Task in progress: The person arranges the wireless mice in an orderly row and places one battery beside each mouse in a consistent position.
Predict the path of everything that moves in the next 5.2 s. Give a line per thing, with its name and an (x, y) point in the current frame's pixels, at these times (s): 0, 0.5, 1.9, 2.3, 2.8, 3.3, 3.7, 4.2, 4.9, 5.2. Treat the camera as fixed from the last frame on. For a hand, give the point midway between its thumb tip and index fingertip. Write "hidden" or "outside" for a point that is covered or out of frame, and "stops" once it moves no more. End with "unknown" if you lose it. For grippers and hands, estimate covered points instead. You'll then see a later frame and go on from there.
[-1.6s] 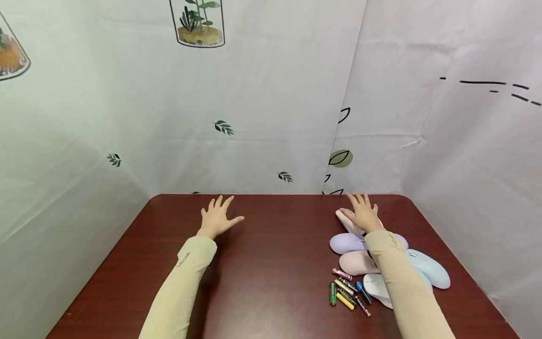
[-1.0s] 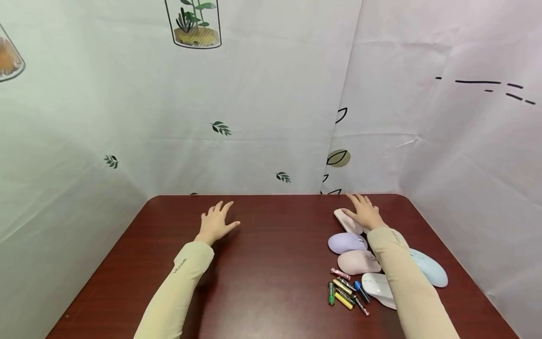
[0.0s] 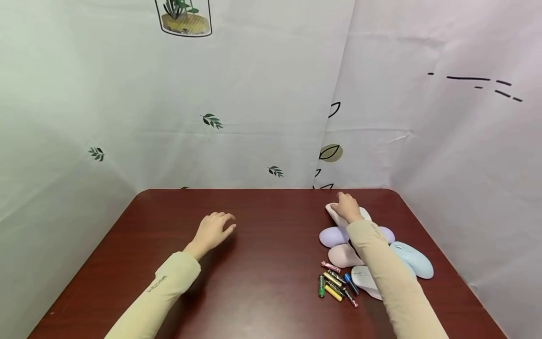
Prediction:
flat pale pink mouse: (337, 216) (335, 213) (332, 210) (322, 203) (288, 201) (244, 217) (216, 229) (209, 232) (206, 230) (205, 230)
left hand: (230, 224) (225, 231) (212, 241) (206, 244) (192, 246) (187, 250) (180, 254) (189, 252) stops
right hand: (334, 202) (332, 210) (331, 211) (320, 203) (290, 205) (243, 218) (206, 229) (200, 237) (197, 240) (196, 240)

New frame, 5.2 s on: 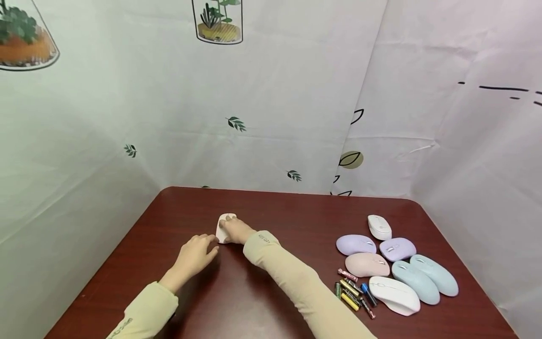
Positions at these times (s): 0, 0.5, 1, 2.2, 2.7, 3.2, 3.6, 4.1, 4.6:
left hand: (210, 248) (208, 240) (223, 225) (229, 228) stops
right hand: (216, 238) (223, 224) (241, 215) (344, 222) (392, 244) (400, 279) (402, 282) (399, 278) (397, 277)

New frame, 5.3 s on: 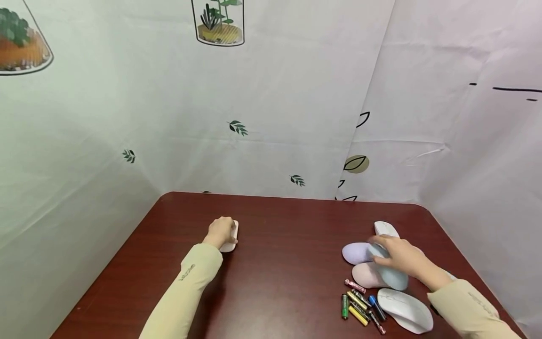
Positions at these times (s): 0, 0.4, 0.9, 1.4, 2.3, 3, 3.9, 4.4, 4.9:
light blue mouse: (389, 266) (343, 256) (307, 239) (278, 236) (264, 237) stops
left hand: (230, 237) (230, 237) (230, 237) (231, 236) (232, 238) (231, 237) (230, 238) (243, 229) (265, 233)
right hand: (369, 255) (328, 244) (293, 228) (266, 225) (255, 227) (254, 228) (270, 211) (299, 213) (331, 218)

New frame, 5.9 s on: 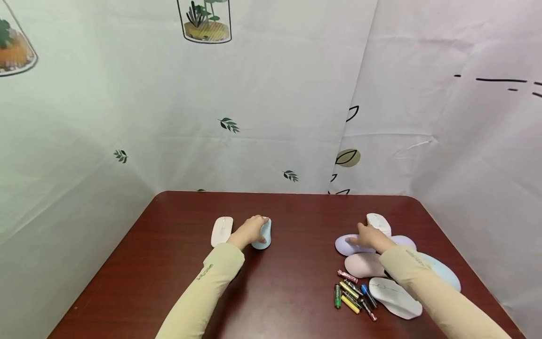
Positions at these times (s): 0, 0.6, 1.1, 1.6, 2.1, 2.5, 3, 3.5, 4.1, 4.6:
rounded lavender mouse: (354, 245) (352, 245) (351, 245) (349, 244) (333, 236) (318, 232) (300, 232) (297, 235) (292, 233) (292, 233)
right hand: (353, 236) (348, 239) (346, 242) (344, 242) (326, 236) (311, 233) (294, 236) (290, 243) stops

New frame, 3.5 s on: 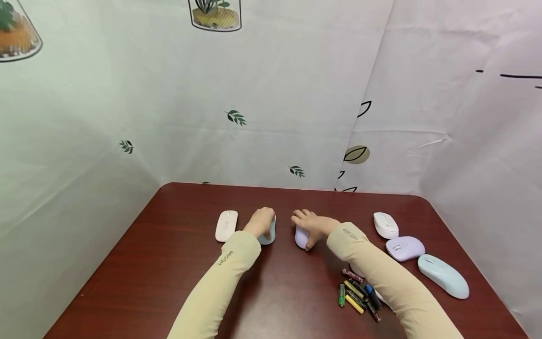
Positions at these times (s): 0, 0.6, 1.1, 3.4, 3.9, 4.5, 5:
left hand: (267, 233) (267, 234) (267, 234) (296, 226) (302, 233) stops
right hand: (296, 240) (291, 240) (292, 240) (362, 250) (362, 261) (358, 261) (361, 264)

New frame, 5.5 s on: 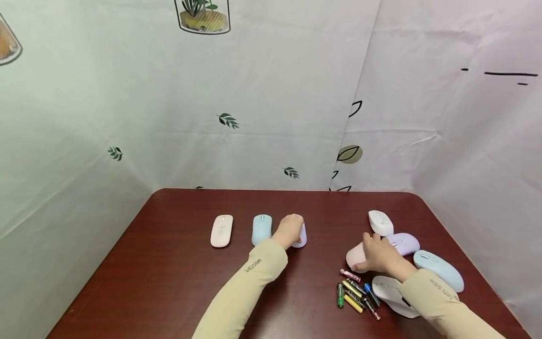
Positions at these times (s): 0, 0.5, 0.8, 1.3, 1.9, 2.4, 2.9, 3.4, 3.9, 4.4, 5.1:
rounded pink mouse: (362, 255) (341, 243) (336, 236) (331, 230) stops
flat lavender mouse: (401, 245) (401, 245) (401, 245) (401, 245) (401, 245) (401, 245) (401, 245) (401, 245) (400, 245) (398, 246) (383, 226)
left hand: (296, 237) (296, 238) (297, 238) (297, 238) (296, 238) (296, 238) (296, 236) (297, 236) (296, 230) (249, 224) (217, 234)
right hand: (358, 259) (337, 241) (332, 236) (326, 231) (325, 231) (324, 232) (345, 219) (384, 227) (399, 247) (398, 250) (383, 230)

